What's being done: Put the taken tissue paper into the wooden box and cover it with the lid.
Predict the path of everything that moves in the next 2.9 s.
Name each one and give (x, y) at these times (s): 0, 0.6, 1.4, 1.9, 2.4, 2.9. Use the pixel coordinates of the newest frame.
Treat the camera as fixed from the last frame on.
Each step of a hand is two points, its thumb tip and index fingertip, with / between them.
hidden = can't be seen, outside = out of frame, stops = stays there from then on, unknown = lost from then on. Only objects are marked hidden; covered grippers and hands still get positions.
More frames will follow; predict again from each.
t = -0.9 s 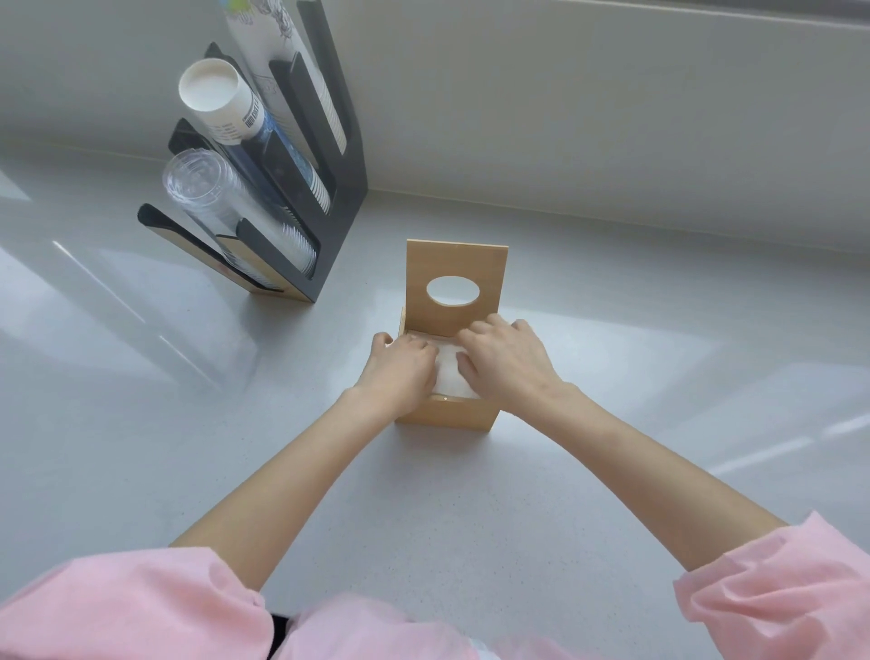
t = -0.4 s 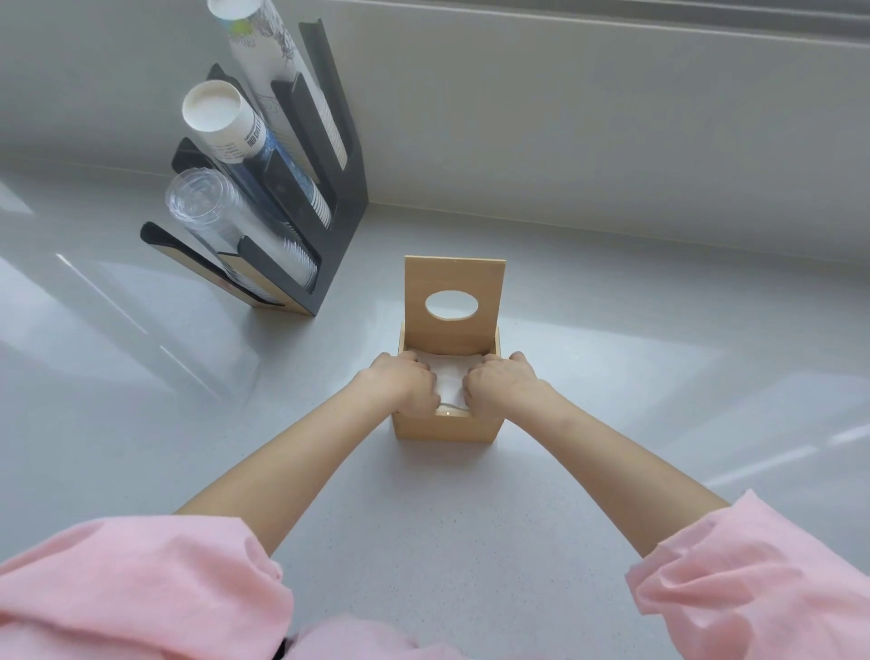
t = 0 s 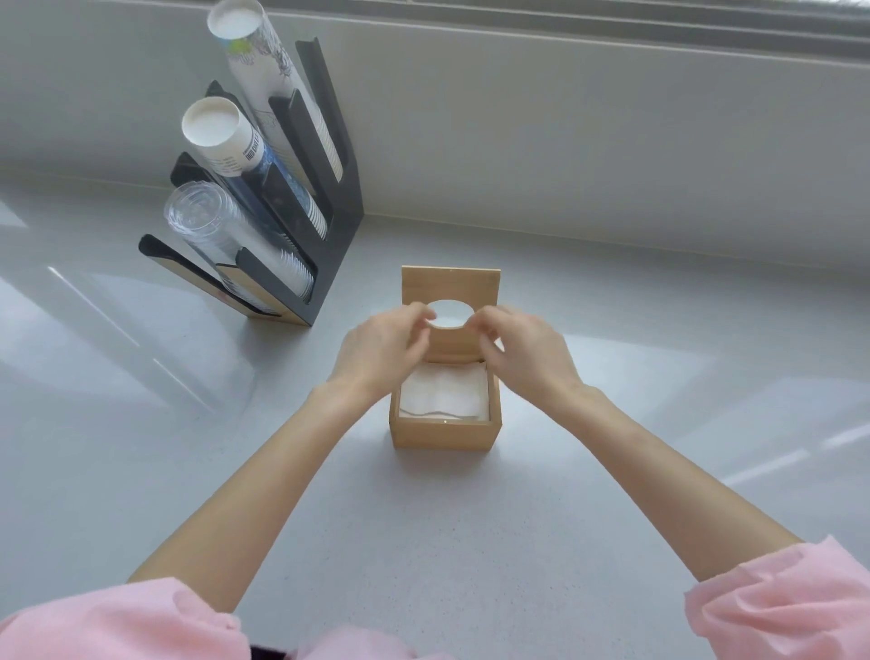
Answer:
wooden lid with oval hole: (450, 314) (447, 314) (448, 357) (447, 368) stops
left hand: (423, 322)/(434, 310) (427, 276)/(424, 265) (415, 389)/(425, 380) (413, 411)/(425, 401) (415, 409)/(430, 405) (443, 349)/(436, 290)
right hand: (483, 322)/(468, 321) (482, 285)/(470, 265) (480, 393)/(466, 375) (476, 420)/(462, 405) (475, 413)/(464, 401) (486, 361)/(498, 301)

